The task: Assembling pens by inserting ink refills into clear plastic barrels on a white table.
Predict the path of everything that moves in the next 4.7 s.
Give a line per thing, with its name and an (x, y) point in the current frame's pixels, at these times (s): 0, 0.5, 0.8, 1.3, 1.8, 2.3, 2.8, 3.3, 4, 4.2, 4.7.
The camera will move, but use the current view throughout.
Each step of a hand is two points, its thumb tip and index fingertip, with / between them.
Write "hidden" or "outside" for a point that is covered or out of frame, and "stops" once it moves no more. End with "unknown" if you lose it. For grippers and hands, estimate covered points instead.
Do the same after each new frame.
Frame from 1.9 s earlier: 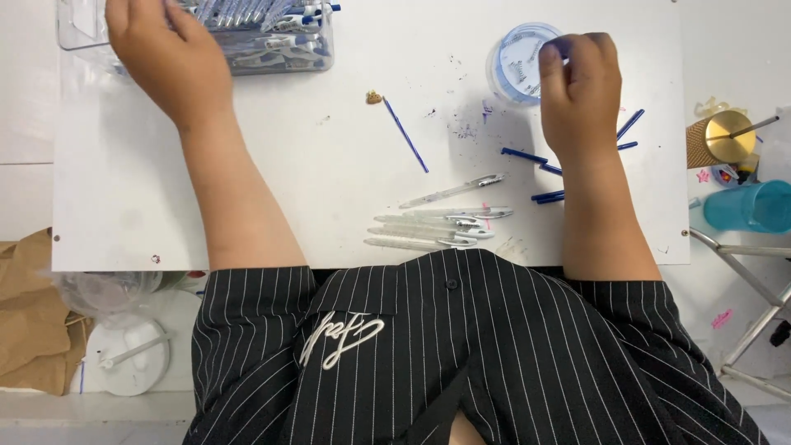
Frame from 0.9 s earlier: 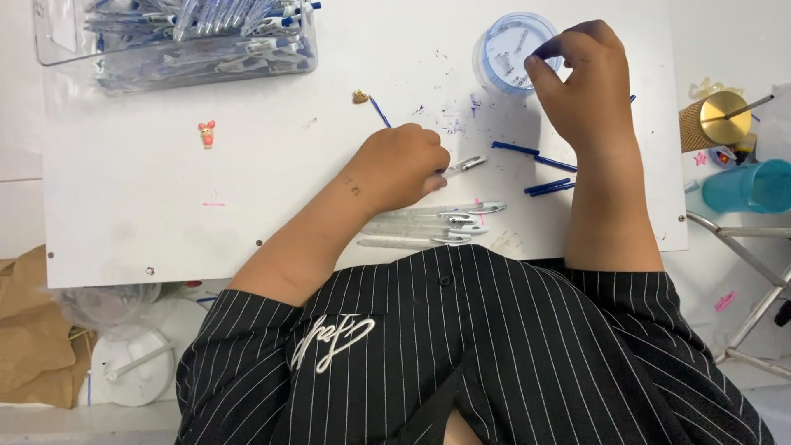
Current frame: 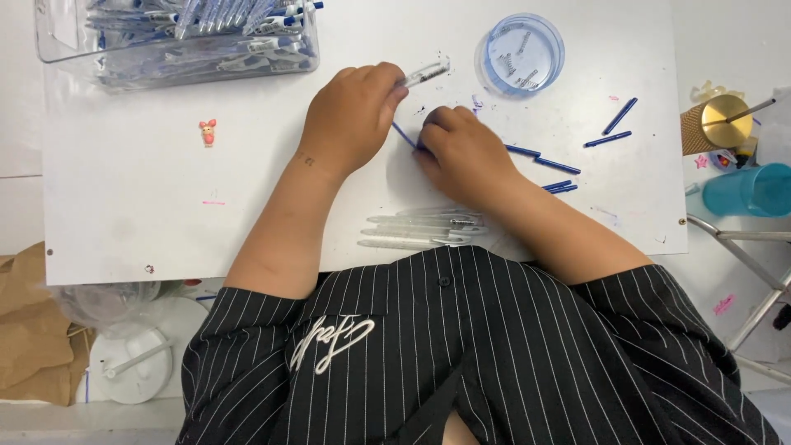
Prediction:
clear pen barrel with white clip: (414, 78) (417, 87) (422, 90) (427, 94) (429, 94) (440, 95) (431, 78) (419, 63) (432, 85) (425, 74) (434, 89)
thin blue ink refill: (404, 136) (435, 145) (435, 145) (435, 145) (435, 145) (435, 145) (430, 139) (477, 30) (487, 74) (466, 61) (471, 80)
blue pen plunger: (522, 151) (522, 151) (522, 151) (522, 151) (522, 151) (522, 151) (522, 151) (522, 151) (522, 151) (522, 151) (487, 97)
left hand: (399, 89)/(395, 85) (401, 97)/(396, 91) (407, 97)/(402, 92) (413, 102)/(408, 96) (415, 104)/(411, 96) (423, 104)/(420, 97) (414, 89)/(407, 84) (402, 79)/(396, 75) (416, 96)/(415, 93) (408, 87)/(405, 80) (416, 100)/(410, 95)
right hand: (421, 154)/(427, 145) (538, 76)/(536, 66) (510, 65)/(516, 50) (523, 53)/(526, 48) (526, 49)/(527, 44) (479, 89)/(478, 77) (472, 138)/(465, 128) (513, 77)/(501, 68) (527, 67)/(509, 50) (499, 144)/(500, 115) (493, 101)/(493, 87)

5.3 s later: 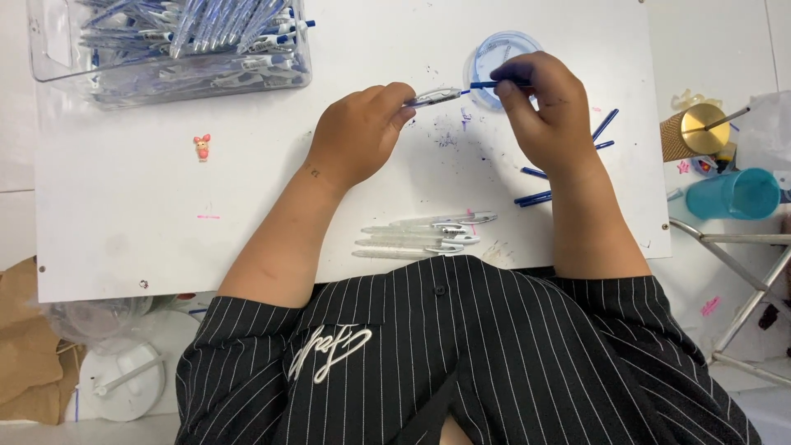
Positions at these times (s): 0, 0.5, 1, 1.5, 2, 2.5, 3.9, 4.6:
clear pen barrel with white clip: (426, 99) (433, 106) (437, 112) (442, 108) (400, 64) (437, 140) outside hidden
blue pen plunger: (492, 84) (476, 99) (462, 82) (448, 66) (434, 49) (476, 139) hidden hidden
left hand: (410, 108)/(405, 102) (415, 113)/(413, 105) (422, 121)/(419, 113) (420, 116)/(414, 113) (377, 80)/(377, 70) (434, 167)/(418, 150) outside outside
right hand: (500, 86)/(497, 76) (486, 100)/(483, 92) (473, 104)/(462, 82) (483, 91)/(477, 106) (558, 35)/(546, 31) (547, 56)/(554, 47) (659, 42)/(669, 34) (603, 70)/(609, 67)

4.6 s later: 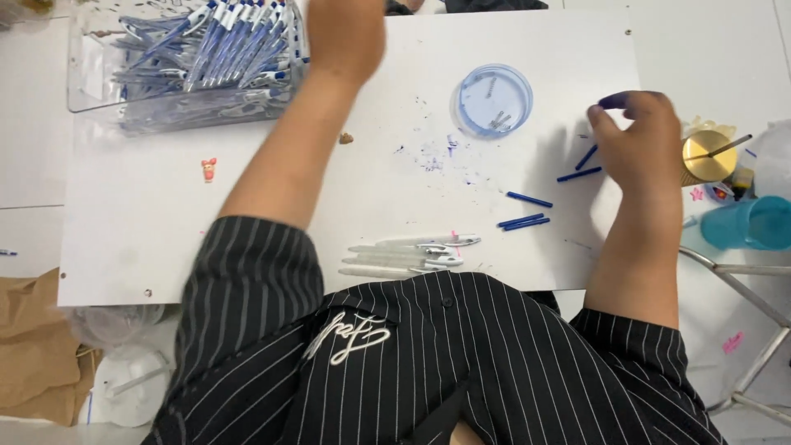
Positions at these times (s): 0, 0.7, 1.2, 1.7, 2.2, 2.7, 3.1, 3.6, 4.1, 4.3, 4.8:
bunch of clear pen barrels: (408, 256) (408, 256) (455, 242) (431, 157) (440, 109) (448, 78) (431, 62) (433, 58) (426, 64) (425, 68) (428, 58)
bunch of blue pen plungers: (550, 193) (550, 193) (556, 208) (491, 199) (461, 156) (481, 135) (484, 124) (508, 117) (508, 117) (495, 113) (509, 103)
round blue plastic dish: (492, 101) (492, 101) (492, 101) (492, 101) (492, 101) (492, 101) (492, 101) (557, 87) (564, 82) (557, 90) (557, 90)
left hand: (348, 21)/(358, 13) (305, 128)/(294, 82) (445, 270)/(456, 220) (422, 182)/(418, 146) (434, 139)/(426, 99) (438, 91)/(442, 53) (415, 76)/(421, 41) (415, 72)/(414, 39) (418, 90)/(419, 45) (419, 89)/(421, 43) (417, 81)/(426, 42)
right hand: (595, 114)/(601, 111) (590, 175)/(607, 140) (523, 226)/(552, 161) (488, 236)/(471, 199) (455, 180)/(447, 144) (478, 153)/(472, 122) (485, 140)/(483, 117) (534, 107)/(534, 92) (533, 127)/(545, 85) (487, 131)/(492, 91) (496, 111)/(502, 84)

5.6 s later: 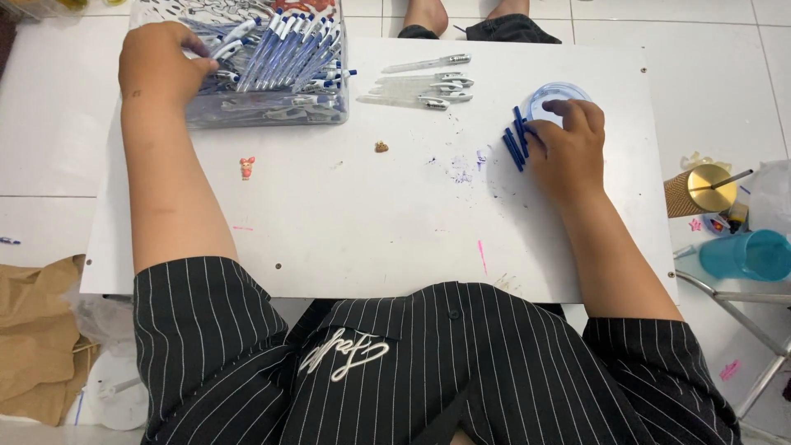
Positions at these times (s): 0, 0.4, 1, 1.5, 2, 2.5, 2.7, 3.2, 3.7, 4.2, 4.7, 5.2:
clear pen barrel with white clip: (229, 43) (222, 65) (198, 7) (485, 141) (480, 149) (471, 140) (466, 139) hidden hidden hidden (462, 143) (468, 147)
blue pen plunger: hidden hidden hidden (512, 133) (520, 125) (526, 119) (531, 118) hidden hidden hidden hidden hidden
thin blue ink refill: hidden hidden hidden hidden hidden (504, 128) (497, 129) (505, 140) (504, 114) (472, 134) stops
left hand: (207, 69)/(201, 57) (206, 89)/(201, 63) (194, 21)/(191, 3) (473, 149)/(486, 128) (455, 158)/(481, 139) (436, 155)/(473, 135) (429, 155)/(468, 134) (442, 162)/(480, 146) (409, 134)/(452, 112) (426, 145)/(460, 114) (444, 147)/(457, 135) (442, 146)/(458, 147)
right hand: (533, 136)/(528, 129) (530, 139)/(526, 133) (533, 130)/(530, 126) (514, 123)/(509, 117) (493, 137)/(495, 153) (553, 107)/(550, 114) (551, 113)/(558, 118) (496, 157)/(495, 144) (532, 123)/(529, 118) (482, 143)/(487, 112) (482, 144)/(480, 137) (477, 157)/(475, 142)

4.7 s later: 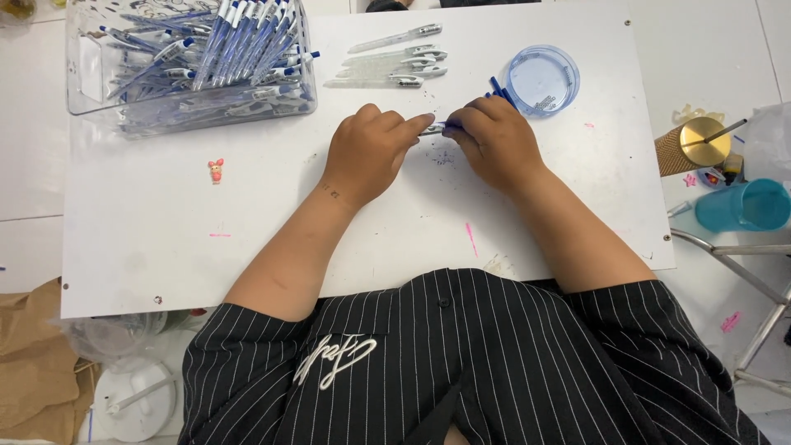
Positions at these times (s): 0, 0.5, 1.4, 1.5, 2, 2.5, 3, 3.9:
clear pen barrel with white clip: (431, 129) (438, 133) (412, 108) (412, 108) (430, 139) (415, 161) stops
clear pen barrel with white clip: hidden hidden (155, 67) (155, 67) (155, 67) (155, 67) (182, 52) (438, 100)
left hand: (414, 134)/(426, 120) (412, 133)/(428, 132) (374, 119)/(402, 102) (372, 120)/(402, 101) (405, 132)/(427, 125) (322, 73)/(335, 73) (198, 57)/(199, 64) (394, 108)/(396, 101)
right hand: (454, 126)/(452, 119) (450, 141)/(446, 125) (525, 83)/(526, 76) (542, 79)/(544, 71) (545, 85)/(549, 76) (559, 76)/(562, 75) (552, 76)/(558, 75) (495, 96)/(496, 87)

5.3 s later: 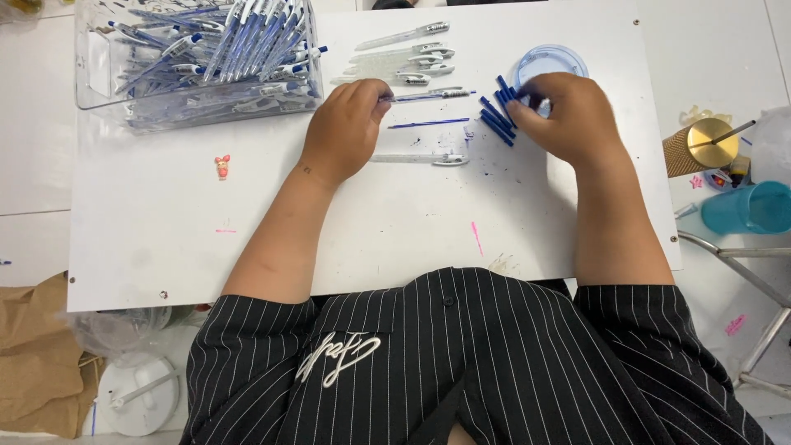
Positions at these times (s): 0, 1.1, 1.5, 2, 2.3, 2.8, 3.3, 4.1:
clear pen barrel with white clip: (426, 95) (393, 77) (429, 97) (432, 110) (433, 114) (430, 150) (423, 158) (423, 158)
thin blue ink refill: (435, 95) (469, 91) (431, 132) stops
clear pen with blue plunger: hidden hidden hidden (158, 64) (158, 64) (158, 64) (158, 64) (214, 25)
left hand: (384, 105)/(386, 96) (356, 79)/(357, 71) (385, 101)/(392, 93) (388, 100)/(400, 101) (390, 103)/(402, 101) (398, 146)/(404, 139) (318, 74)/(329, 79) (191, 31)/(191, 35)
right hand: (518, 109)/(523, 94) (521, 103)/(517, 94) (478, 112)/(477, 94) (468, 124)/(467, 109) (467, 129)/(468, 117) (537, 88)/(540, 80) (555, 79)/(559, 78) (565, 60)/(570, 38)

